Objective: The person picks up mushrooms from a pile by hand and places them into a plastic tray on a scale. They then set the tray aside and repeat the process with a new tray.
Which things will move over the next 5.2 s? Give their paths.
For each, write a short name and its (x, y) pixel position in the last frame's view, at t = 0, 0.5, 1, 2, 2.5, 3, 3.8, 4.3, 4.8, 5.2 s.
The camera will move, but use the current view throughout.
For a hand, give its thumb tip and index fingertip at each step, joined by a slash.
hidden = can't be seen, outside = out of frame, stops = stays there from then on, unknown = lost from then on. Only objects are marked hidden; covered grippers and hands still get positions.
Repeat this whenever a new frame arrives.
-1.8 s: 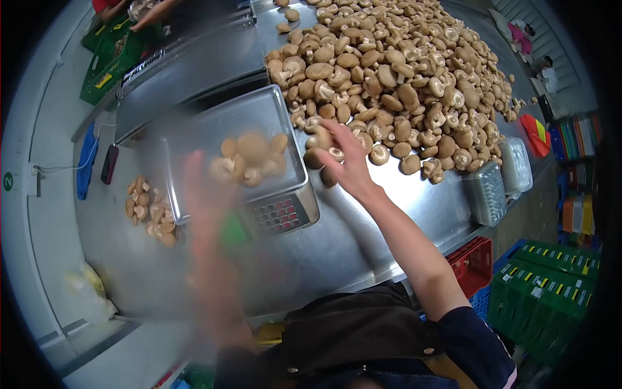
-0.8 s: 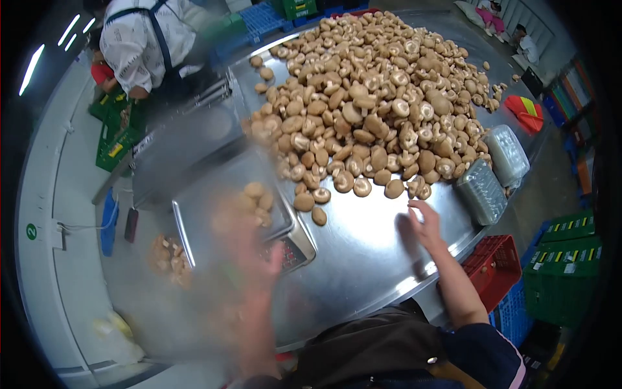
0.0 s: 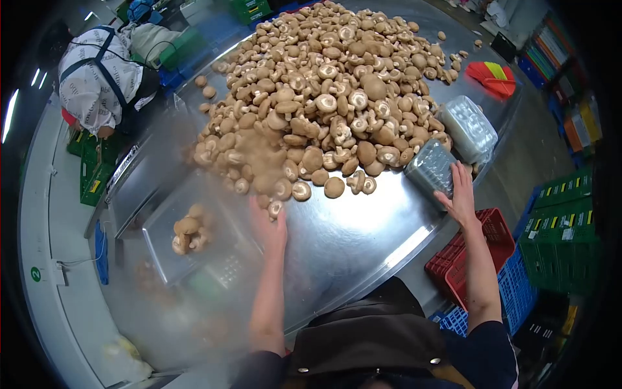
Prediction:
clear plastic tray: hidden hidden (432, 162) (359, 238) (354, 177) (346, 201) (325, 232) stops
left hand: (284, 209)/(254, 196) (284, 204)/(255, 194) (311, 229)/(290, 208) (341, 244)/(343, 243) (333, 172)/(333, 167) (325, 212)/(320, 202) (292, 250)/(283, 238) (291, 238)/(286, 227) (293, 231)/(286, 221) (293, 248)/(280, 236)
right hand: (437, 194)/(455, 163) (437, 195)/(454, 158) (438, 195)/(455, 161) (391, 236)/(389, 224) (376, 166)/(372, 170) (375, 200)/(368, 204) (349, 251)/(346, 232) (344, 229)/(349, 206) (344, 205)/(347, 183) (332, 192)/(334, 171)

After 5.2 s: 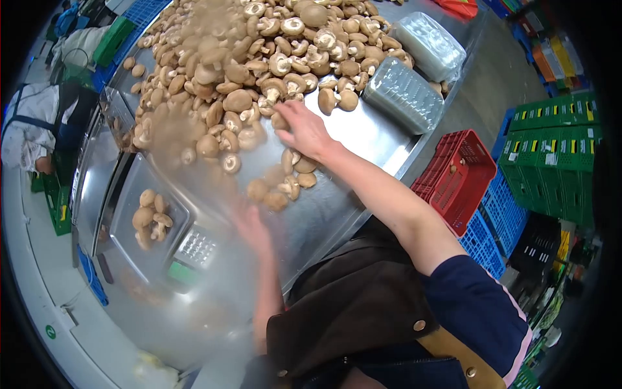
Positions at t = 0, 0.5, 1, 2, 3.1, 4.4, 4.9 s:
clear plastic tray: (280, 185) (280, 183) (282, 181) (291, 187) (211, 253) (144, 223) (144, 223)
brown mushroom: (280, 121) (280, 183) (283, 182) (287, 187) (211, 254) hidden hidden
left hand: (254, 208)/(237, 198) (267, 202)/(242, 189) (271, 196)/(250, 183) (268, 215)/(262, 201) (205, 288)/(197, 275) (165, 297)/(163, 293) (237, 242)/(236, 233)
right hand: (280, 134)/(277, 111) (287, 199)/(274, 176) (306, 176)/(307, 149) (332, 178)/(328, 166) (243, 239)/(232, 222) (409, 100)/(426, 75) (411, 124)/(423, 84)

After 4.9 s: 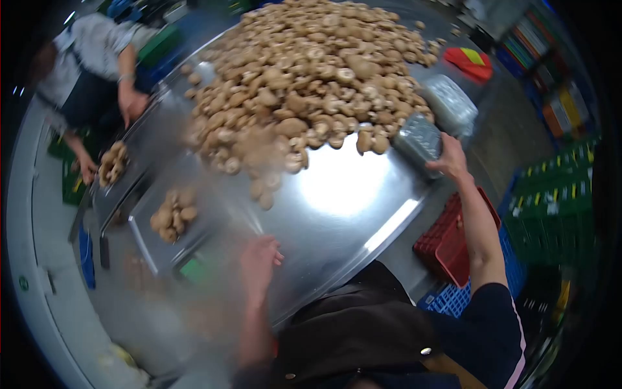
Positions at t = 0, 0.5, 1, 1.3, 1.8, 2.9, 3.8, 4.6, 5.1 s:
clear plastic tray: (420, 139) (432, 141) (300, 228) (289, 179) (286, 162) (320, 200) stops
brown mushroom: hidden hidden hidden hidden hidden (335, 207) (341, 206) (315, 208) hidden
left hand: (272, 245)/(272, 237) (322, 228)/(320, 217) (273, 241)/(276, 239) (267, 184)/(271, 183) (266, 170)/(260, 161) (314, 226)/(292, 201) (316, 230)/(303, 216) (311, 226)/(292, 207) (312, 209)/(301, 187)
right hand: (429, 166)/(441, 134) (439, 167)/(442, 149) (325, 222)/(322, 210) (315, 168)/(312, 161) (315, 155)/(310, 146) (315, 164)/(307, 144) (341, 220)/(343, 190) (327, 226)/(324, 214) (346, 178)/(342, 162)

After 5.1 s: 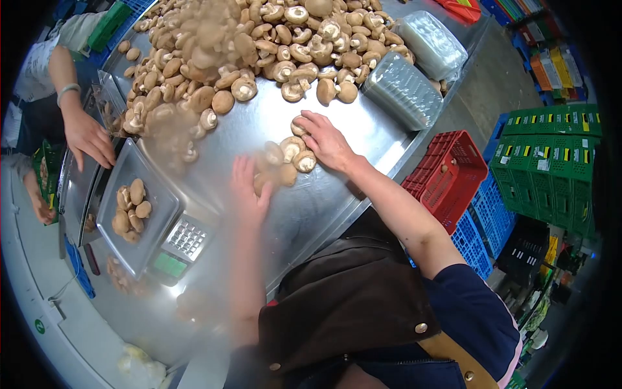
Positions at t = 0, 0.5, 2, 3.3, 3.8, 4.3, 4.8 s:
clear plastic tray: (281, 168) (277, 169) (127, 226) stops
upturned pale mushroom: (300, 126) (323, 126) (323, 126) (323, 126) (323, 126) (323, 126) hidden
bunch of mushrooms: hidden hidden (134, 155) (141, 108) (152, 116) (190, 110) (212, 125)
left hand: (270, 181)/(253, 157) (234, 191)/(230, 181) (196, 254)/(197, 242) (177, 137)/(151, 143) (159, 116)/(136, 130) (220, 116)/(189, 116) (262, 174)/(234, 144)
right hand: (306, 138)/(299, 120) (314, 162)/(320, 144) (205, 265)/(182, 249) (133, 91)/(125, 81) (133, 114)/(134, 111) (173, 103)/(172, 105) (164, 113)/(154, 107)

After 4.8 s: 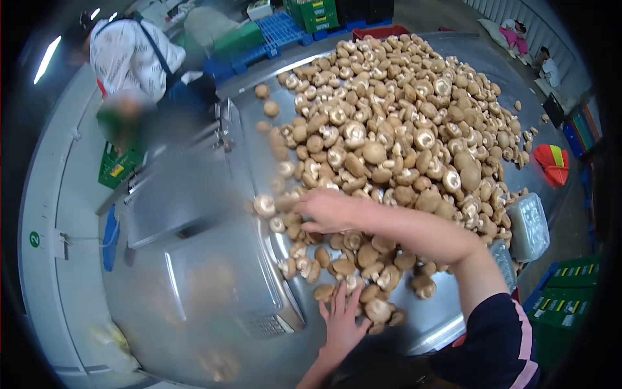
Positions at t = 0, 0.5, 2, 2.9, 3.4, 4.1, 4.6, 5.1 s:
clear plastic tray: hidden hidden hidden (498, 279) (494, 281) (403, 379) (397, 353) (400, 293)
bunch of mushrooms: (350, 265) (324, 261) (372, 294) (367, 295) (367, 295) hidden hidden hidden
left hand: (369, 319)/(359, 287) (334, 299)/(296, 290) (397, 348)/(399, 326) (390, 343)/(400, 327) (388, 344)/(396, 328) (389, 352)/(391, 342) (365, 355)/(365, 345) (361, 290)/(365, 287)
right hand: (309, 229)/(298, 211) (274, 215)/(273, 201) (413, 331)/(429, 306) (490, 294)/(514, 267) (489, 294)/(514, 267) (407, 382)/(404, 352) (420, 348)/(418, 336) (423, 286)/(420, 274)

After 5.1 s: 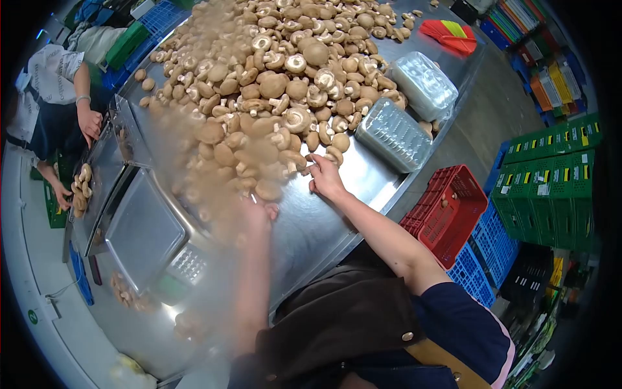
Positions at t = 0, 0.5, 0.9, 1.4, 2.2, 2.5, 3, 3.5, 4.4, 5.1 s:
clear plastic tray: (284, 180) (279, 200) (194, 224) (150, 236) stops
small brown mushroom: hidden hidden (234, 248) (233, 250) (231, 254) (183, 260) (126, 240) hidden hidden hidden
handful of mushrooms: hidden hidden hidden (170, 234) (170, 234) (170, 234) (170, 234) (170, 234) (208, 204) (238, 199)
left hand: (255, 194)/(258, 190) (265, 227)/(246, 208) (185, 248)/(160, 227) (146, 257)/(131, 244) (122, 276)/(126, 265) (130, 254)/(116, 244) (138, 247)/(122, 238) (122, 250)/(113, 238) (231, 261)/(208, 245) (247, 208)/(214, 191)
right hand: (312, 168)/(305, 159) (321, 186)/(314, 174) (227, 205)/(224, 190) (169, 221)/(163, 205) (246, 256)/(235, 247) (199, 264)/(186, 249) (143, 241)/(130, 220) (143, 229)/(133, 203) (176, 186)/(170, 182) (235, 187)/(234, 182)

